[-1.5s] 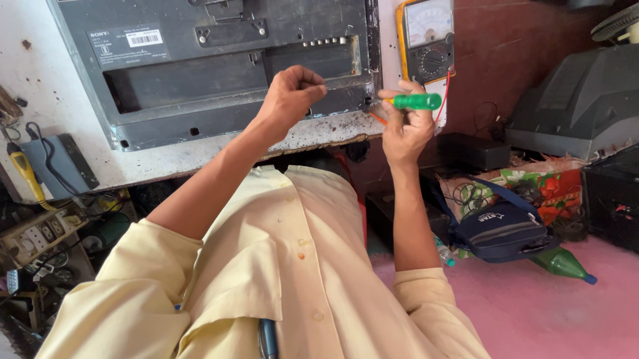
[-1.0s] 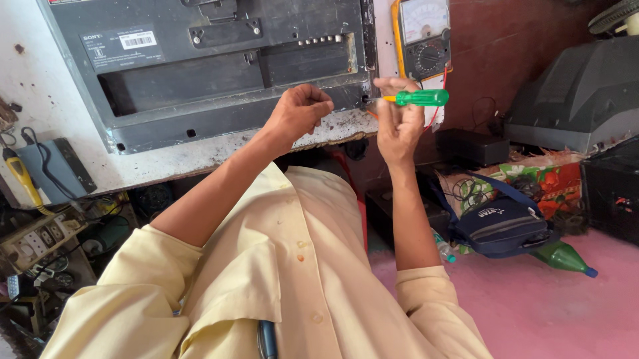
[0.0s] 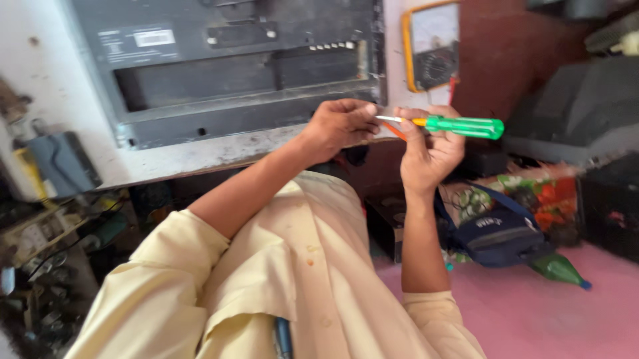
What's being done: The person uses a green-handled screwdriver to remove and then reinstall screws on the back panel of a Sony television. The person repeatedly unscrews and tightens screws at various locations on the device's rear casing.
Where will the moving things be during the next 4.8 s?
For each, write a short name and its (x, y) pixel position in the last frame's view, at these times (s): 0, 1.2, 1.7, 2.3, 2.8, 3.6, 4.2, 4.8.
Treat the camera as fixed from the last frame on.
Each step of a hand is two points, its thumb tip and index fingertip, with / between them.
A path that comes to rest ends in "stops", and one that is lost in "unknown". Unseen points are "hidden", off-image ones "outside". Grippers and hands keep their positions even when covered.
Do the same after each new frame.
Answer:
green-handled screwdriver: (444, 125) (220, 120) (215, 140) (220, 132) (224, 126) (199, 141) (193, 148) (197, 130)
left hand: (367, 105)/(372, 111) (177, 163)/(184, 153) (206, 159)/(196, 132) (229, 139)/(228, 125) (229, 136)/(223, 118) (230, 138)/(221, 129) (214, 146)/(205, 138) (209, 138)/(208, 129)
right hand: (406, 119)/(433, 108) (201, 126)/(199, 118) (209, 147)/(197, 123) (184, 126)/(208, 144) (187, 139)/(198, 142) (166, 145)/(192, 151) (174, 164)/(148, 154) (158, 154)/(162, 153)

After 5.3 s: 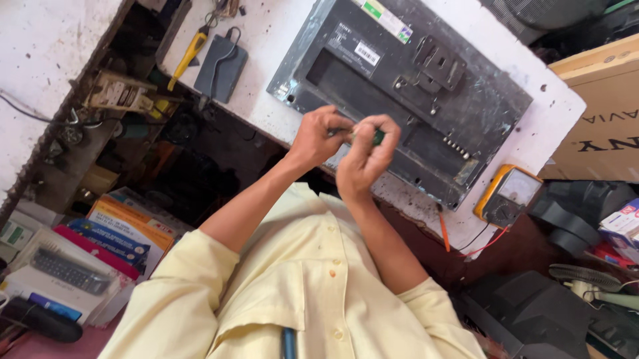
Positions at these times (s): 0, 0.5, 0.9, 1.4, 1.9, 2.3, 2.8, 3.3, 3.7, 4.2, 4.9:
green-handled screwdriver: (371, 137) (361, 132) (353, 132) (354, 133) (360, 134) (346, 133) (352, 131) (350, 127) (359, 133) (371, 133) (379, 127)
left hand: (349, 137)/(354, 126) (341, 133)/(342, 132) (349, 136)/(347, 128) (347, 138)/(349, 133) (344, 135)/(350, 131) (346, 138)/(347, 132) (337, 137)/(340, 133) (347, 135)/(350, 124) (346, 132)/(352, 129) (352, 136)/(352, 122) (312, 145)/(310, 144)
right hand: (364, 126)/(359, 131) (350, 122)/(349, 126) (361, 125)/(354, 128) (357, 131)/(354, 131) (362, 130)/(356, 129) (354, 117)/(352, 133) (339, 122)/(344, 127) (356, 135)/(348, 115) (356, 136)/(354, 114) (347, 134)/(353, 117) (354, 132)/(360, 113)

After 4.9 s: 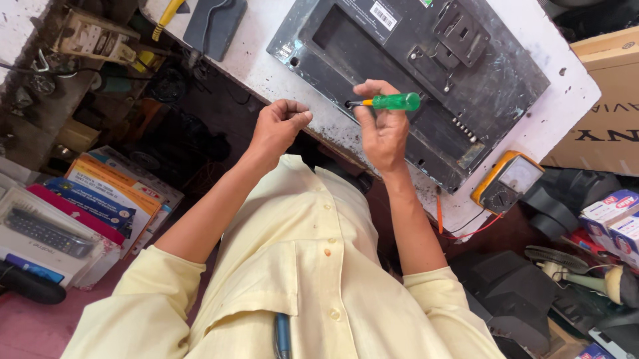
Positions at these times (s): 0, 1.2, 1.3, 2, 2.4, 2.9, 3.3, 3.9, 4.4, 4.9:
green-handled screwdriver: (387, 102) (399, 116) (391, 114) (392, 114) (390, 113) (394, 105) (388, 112) (383, 109) (385, 105) (402, 109)
left hand: (310, 115)/(308, 113) (326, 113)/(328, 111) (326, 114)/(328, 112) (326, 113)/(329, 112) (324, 114)/(327, 112) (324, 113)/(327, 111) (324, 114)/(327, 112) (324, 114)/(327, 112) (325, 113)/(328, 112) (334, 105)/(342, 106)
right hand: (358, 105)/(368, 83) (373, 108)/(379, 101) (369, 108)/(372, 102) (368, 108)/(373, 99) (367, 110)/(374, 99) (366, 105)/(379, 90) (366, 108)/(380, 86) (356, 108)/(367, 93) (369, 104)/(375, 91) (374, 108)/(390, 94)

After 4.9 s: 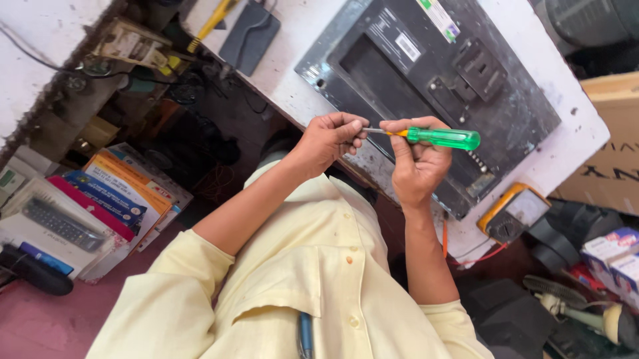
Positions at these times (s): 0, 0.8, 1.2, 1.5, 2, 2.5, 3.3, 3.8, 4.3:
green-handled screwdriver: (423, 135) (367, 96) (345, 108) (340, 103) hidden hidden (370, 82) (362, 78) (337, 86)
left hand: (354, 122)/(362, 124) (291, 123)/(304, 118) (326, 114)/(323, 94) (330, 105)/(330, 95) (328, 96)/(328, 96) (329, 100)/(327, 95) (351, 99)/(349, 94) (287, 75)/(309, 73) (183, 56)/(270, 31)
right hand: (396, 130)/(414, 120) (344, 92)/(354, 83) (332, 101)/(333, 94) (327, 103)/(334, 83) (334, 60)/(337, 87) (307, 86)/(324, 103) (361, 76)/(354, 78) (361, 54)/(361, 44) (330, 87)/(328, 67)

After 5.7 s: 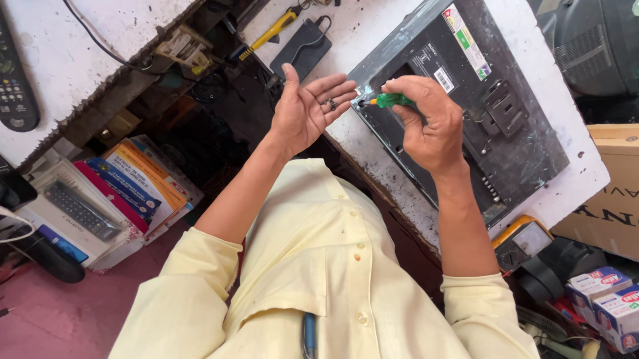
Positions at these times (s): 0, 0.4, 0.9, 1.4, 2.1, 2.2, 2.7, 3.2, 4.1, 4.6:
green-handled screwdriver: (386, 101) (386, 98) (382, 104) hidden hidden hidden (381, 77) (379, 76) (395, 100) (399, 101)
small black screws: (330, 104) (329, 103) hidden hidden hidden hidden hidden hidden (332, 112) (329, 116)
left hand: (284, 67)/(343, 78) (282, 66)/(343, 77) (362, 114)/(371, 99) (373, 98)/(378, 101) (359, 97)/(361, 102) (358, 97)/(361, 102) (367, 98)/(351, 105) (351, 91)/(354, 75) (280, 74)/(343, 81) (286, 79)/(341, 88)
right hand: (386, 103)/(389, 82) (393, 103)/(391, 83) (378, 111)/(388, 82) (400, 99)/(404, 67) (391, 96)/(394, 63) (382, 95)/(392, 63) (386, 87)/(408, 74) (364, 83)/(382, 65) (369, 104)/(377, 86) (372, 103)/(385, 83)

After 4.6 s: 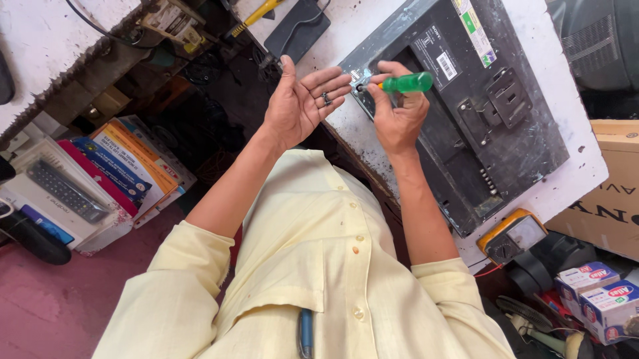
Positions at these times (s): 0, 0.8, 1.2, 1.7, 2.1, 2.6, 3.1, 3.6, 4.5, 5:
green-handled screwdriver: (399, 84) (442, 82) (487, 120) (537, 218) (464, 181) (471, 201) (502, 268) (498, 242) (492, 225) (490, 233)
small black screws: (326, 99) (340, 95) hidden hidden hidden outside stops
left hand: (280, 57)/(340, 69) (352, 67)/(356, 72) outside outside (380, 2)/outside (397, 103)/(406, 103) (423, 129)/(433, 130) (430, 144)/(439, 143) (484, 225)/(504, 226) (464, 213)/(477, 219)
right hand: (371, 85)/(385, 63) (407, 80)/(436, 65) (457, 108)/(486, 103) (517, 198)/(539, 203) (450, 164)/(462, 163) (465, 189)/(470, 187) (496, 250)/(505, 256) (490, 222)/(499, 227) (531, 250)/(540, 238) (524, 223)/(502, 238)

